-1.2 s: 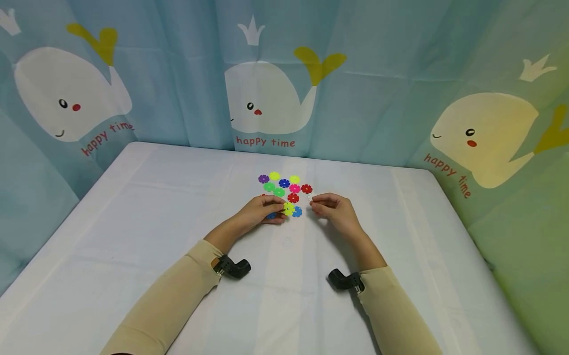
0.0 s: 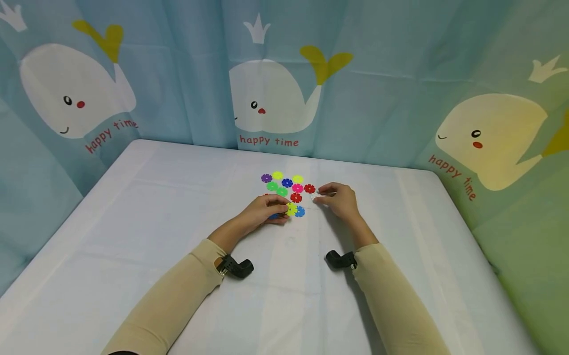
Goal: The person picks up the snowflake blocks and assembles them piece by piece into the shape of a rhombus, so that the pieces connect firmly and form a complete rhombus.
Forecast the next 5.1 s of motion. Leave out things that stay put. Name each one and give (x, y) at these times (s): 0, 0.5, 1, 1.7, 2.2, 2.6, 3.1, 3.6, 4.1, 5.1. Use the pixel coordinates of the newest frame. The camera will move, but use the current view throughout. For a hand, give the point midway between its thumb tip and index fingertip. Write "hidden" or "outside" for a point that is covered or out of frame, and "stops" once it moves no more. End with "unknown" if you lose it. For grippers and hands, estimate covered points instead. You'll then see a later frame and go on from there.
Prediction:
white snowflake block: (316, 197) (317, 197) (319, 197) (319, 199) (315, 202) (309, 203) (305, 206) (302, 207) stops
right hand: (328, 195) (329, 197) (330, 196) (331, 196) (329, 198) (324, 199) (320, 202) (317, 203) (315, 204) (313, 206)

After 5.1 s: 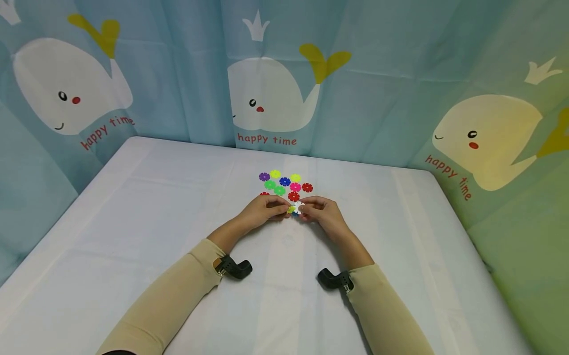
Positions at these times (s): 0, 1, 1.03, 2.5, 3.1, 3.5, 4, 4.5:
yellow, brown and blue snowflake block chain: (290, 210) (291, 210) (291, 210) (289, 208) (290, 208) (281, 214) (280, 220) (280, 223)

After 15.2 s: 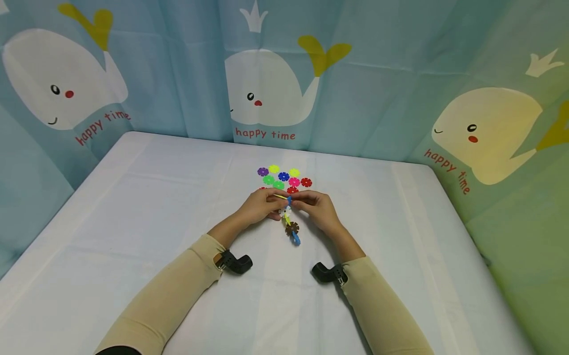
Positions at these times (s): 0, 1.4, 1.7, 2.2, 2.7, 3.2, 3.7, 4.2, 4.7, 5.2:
red snowflake block: (306, 182) (306, 182) (306, 182) (306, 182) (308, 183) (310, 184) (303, 189) (296, 191) (293, 191) (291, 192)
right hand: (303, 200) (320, 176) (317, 179) (316, 182) (319, 184) (317, 185) (311, 188) (307, 189) (305, 189) (302, 192)

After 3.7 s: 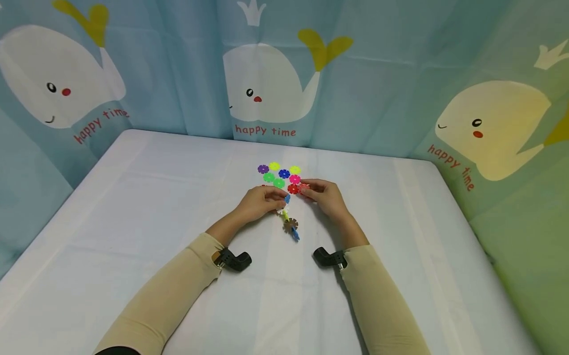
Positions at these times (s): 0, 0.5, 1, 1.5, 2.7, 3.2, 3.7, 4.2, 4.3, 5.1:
red snowflake block: (303, 187) (297, 189) (293, 189) (292, 190) (291, 191) stops
right hand: (312, 185) (308, 186) (306, 187) (302, 190) stops

